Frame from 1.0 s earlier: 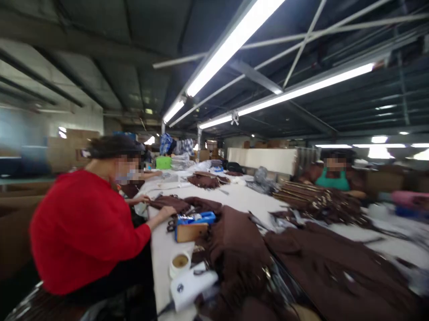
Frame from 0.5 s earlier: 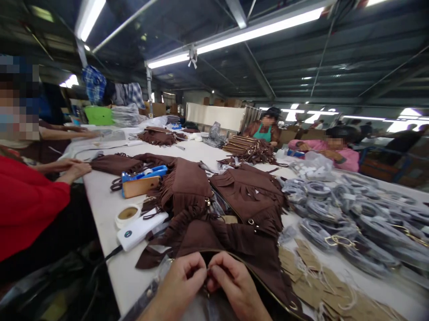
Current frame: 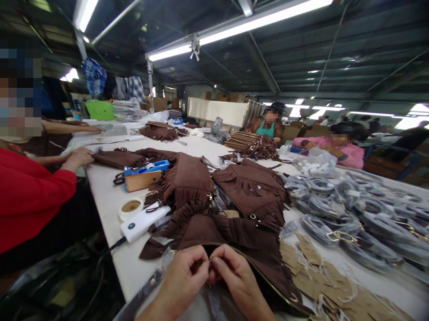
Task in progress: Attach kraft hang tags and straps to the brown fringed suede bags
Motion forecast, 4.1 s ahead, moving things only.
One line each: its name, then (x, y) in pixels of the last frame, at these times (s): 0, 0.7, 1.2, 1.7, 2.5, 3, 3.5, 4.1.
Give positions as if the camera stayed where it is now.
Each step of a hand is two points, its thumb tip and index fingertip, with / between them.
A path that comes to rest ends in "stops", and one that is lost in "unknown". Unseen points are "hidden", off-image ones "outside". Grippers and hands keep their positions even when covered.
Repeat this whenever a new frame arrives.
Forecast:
brown fringed suede bag: (235, 250) (233, 249) (236, 256) (231, 254) (226, 252) (223, 249) (212, 249) (220, 251)
coiled strap in plastic wrap: (213, 303) (213, 303) (221, 304) (227, 304) hidden hidden hidden hidden
left hand: (207, 263)/(207, 277) (207, 262)/(208, 276) (201, 259)/(210, 258) (210, 247)/(208, 258) (180, 245)/(191, 244) (180, 267)/(190, 274) (256, 302)/outside outside

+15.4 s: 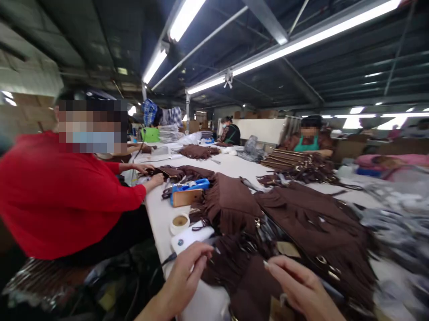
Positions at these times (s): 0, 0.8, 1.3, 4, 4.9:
brown fringed suede bag: (258, 287) outside outside (304, 304) outside
kraft hang tag with string: (280, 309) outside outside hidden outside
left hand: (209, 260)/(213, 253) outside/(233, 316) outside/(227, 316) (231, 271)/(234, 310) (230, 306)/(232, 289)
right hand: (269, 266)/(271, 282) (261, 300)/(266, 312) (255, 319)/outside (236, 295)/(237, 315) (243, 294)/(241, 307)

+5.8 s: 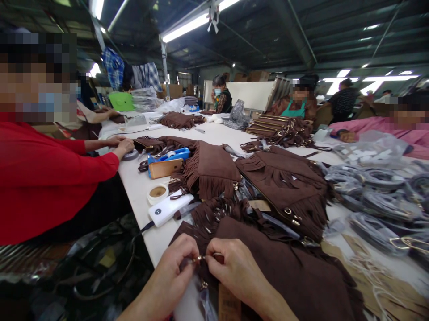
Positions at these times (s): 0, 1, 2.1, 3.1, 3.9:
kraft hang tag with string: (229, 304) (227, 311) (223, 298) (221, 297) (206, 270)
left hand: (193, 265)/(194, 269) (194, 271)/(199, 263) (197, 254)/(200, 247) (195, 248)/(191, 249) (198, 253)/(204, 243)
right hand: (213, 260)/(207, 266) (204, 270)/(203, 278) (205, 253)/(206, 263) (222, 302)/(205, 289) (207, 267)/(210, 279)

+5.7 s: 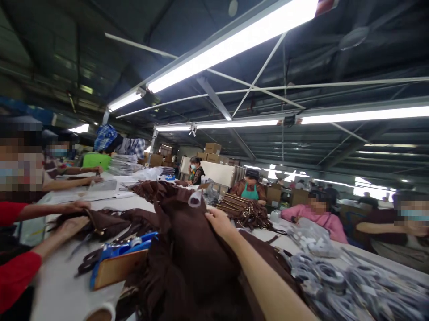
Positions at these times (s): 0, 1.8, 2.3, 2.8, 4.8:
brown fringed suede bag: (194, 241) (175, 264) stops
brown fringed suede bag: (268, 263) (286, 314) hidden hidden outside
right hand: (203, 217)/(203, 220) (291, 166)/(293, 170) (414, 234)/(396, 250) unknown

